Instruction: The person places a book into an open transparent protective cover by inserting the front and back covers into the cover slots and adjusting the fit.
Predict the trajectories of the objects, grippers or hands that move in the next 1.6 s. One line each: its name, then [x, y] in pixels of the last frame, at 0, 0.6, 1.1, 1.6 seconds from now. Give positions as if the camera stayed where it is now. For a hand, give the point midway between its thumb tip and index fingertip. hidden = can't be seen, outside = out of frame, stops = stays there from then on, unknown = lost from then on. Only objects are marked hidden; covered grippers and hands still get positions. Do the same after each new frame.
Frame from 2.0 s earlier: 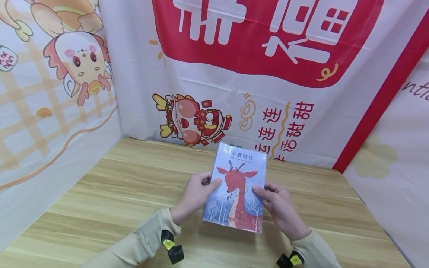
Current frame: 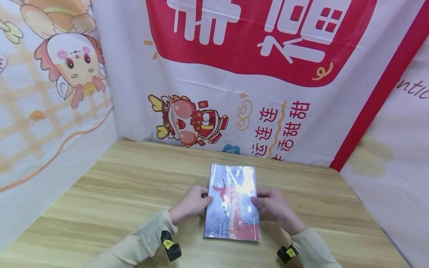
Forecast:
deer book in a clear cover: [233, 201] [232, 208] stops
right hand: [247, 198] [247, 204] [247, 206] [246, 207]

